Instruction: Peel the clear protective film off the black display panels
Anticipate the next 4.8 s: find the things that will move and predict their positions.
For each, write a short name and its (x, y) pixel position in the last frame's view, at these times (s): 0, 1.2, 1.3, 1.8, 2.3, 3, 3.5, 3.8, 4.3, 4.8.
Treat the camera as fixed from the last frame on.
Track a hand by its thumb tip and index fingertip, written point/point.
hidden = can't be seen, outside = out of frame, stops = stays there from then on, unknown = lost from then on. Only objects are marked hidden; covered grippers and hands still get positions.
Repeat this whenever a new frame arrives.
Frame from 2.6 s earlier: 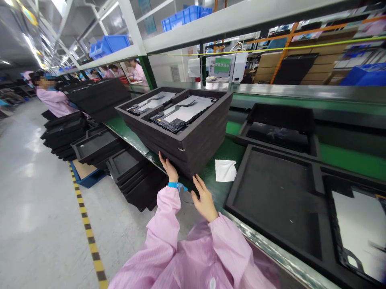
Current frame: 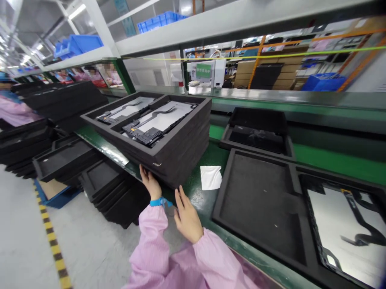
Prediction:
left hand: (149, 169)/(141, 163) (149, 169)/(142, 163) (149, 169)/(142, 163) (145, 172)/(139, 170) (153, 174)/(146, 171) (156, 181)/(149, 169) (153, 183)/(150, 167) (151, 180)/(149, 164) (138, 169)/(128, 152) (165, 160)/(135, 145)
right hand: (178, 210)/(174, 190) (175, 214)/(170, 203) (174, 215)/(170, 203) (178, 215)/(170, 201) (176, 219)/(170, 205) (176, 218)/(170, 206) (175, 218)/(171, 207) (176, 219)/(173, 212) (177, 220)/(173, 213) (178, 229)/(175, 226)

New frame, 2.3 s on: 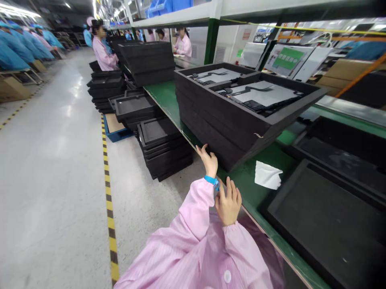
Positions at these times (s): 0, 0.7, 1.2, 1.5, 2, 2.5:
left hand: (211, 147)/(205, 142) (213, 154)/(211, 141) (215, 154)/(220, 139) (221, 151)/(227, 135) (230, 134)/(228, 115) (262, 137)/(237, 111)
right hand: (222, 194)/(220, 180) (222, 193)/(220, 181) (222, 193)/(220, 182) (222, 195)/(219, 187) (221, 195)/(217, 188) (220, 203)/(216, 199)

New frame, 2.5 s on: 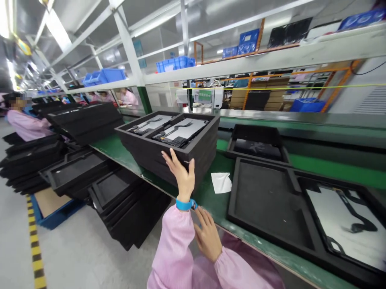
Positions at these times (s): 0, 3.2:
black display panel with silver back: (182, 132) (319, 179)
left hand: (191, 159)/(168, 148) (287, 166)/(264, 157)
right hand: (196, 231)/(192, 228) (337, 185)/(330, 196)

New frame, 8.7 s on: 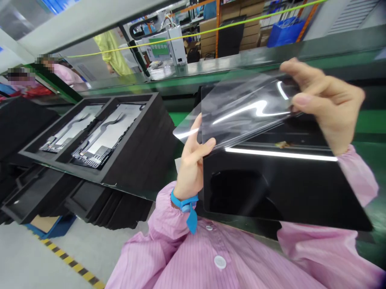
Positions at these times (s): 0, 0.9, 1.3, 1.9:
black display panel with silver back: (271, 161) (225, 170) (221, 172) hidden
black display panel with silver back: hidden (294, 181) (353, 161) (251, 158)
clear protective film: (241, 111) (225, 174) (221, 174) hidden
left hand: (209, 138)/(201, 116) (211, 164)/(205, 149) (249, 177)/(250, 150) (203, 148)/(204, 138)
right hand: (294, 96)/(296, 109) (267, 132)/(278, 138) (304, 91)/(281, 109) (277, 74)/(272, 92)

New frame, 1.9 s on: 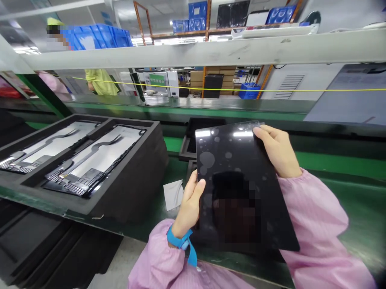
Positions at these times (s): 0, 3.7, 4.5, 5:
black display panel with silver back: (241, 189) hidden (248, 185) (239, 183)
clear protective film: (241, 185) (223, 157) (229, 153) (225, 154)
right hand: (255, 129)/(252, 139) (248, 152)/(254, 163) (264, 145)/(269, 154) (261, 150)/(262, 156)

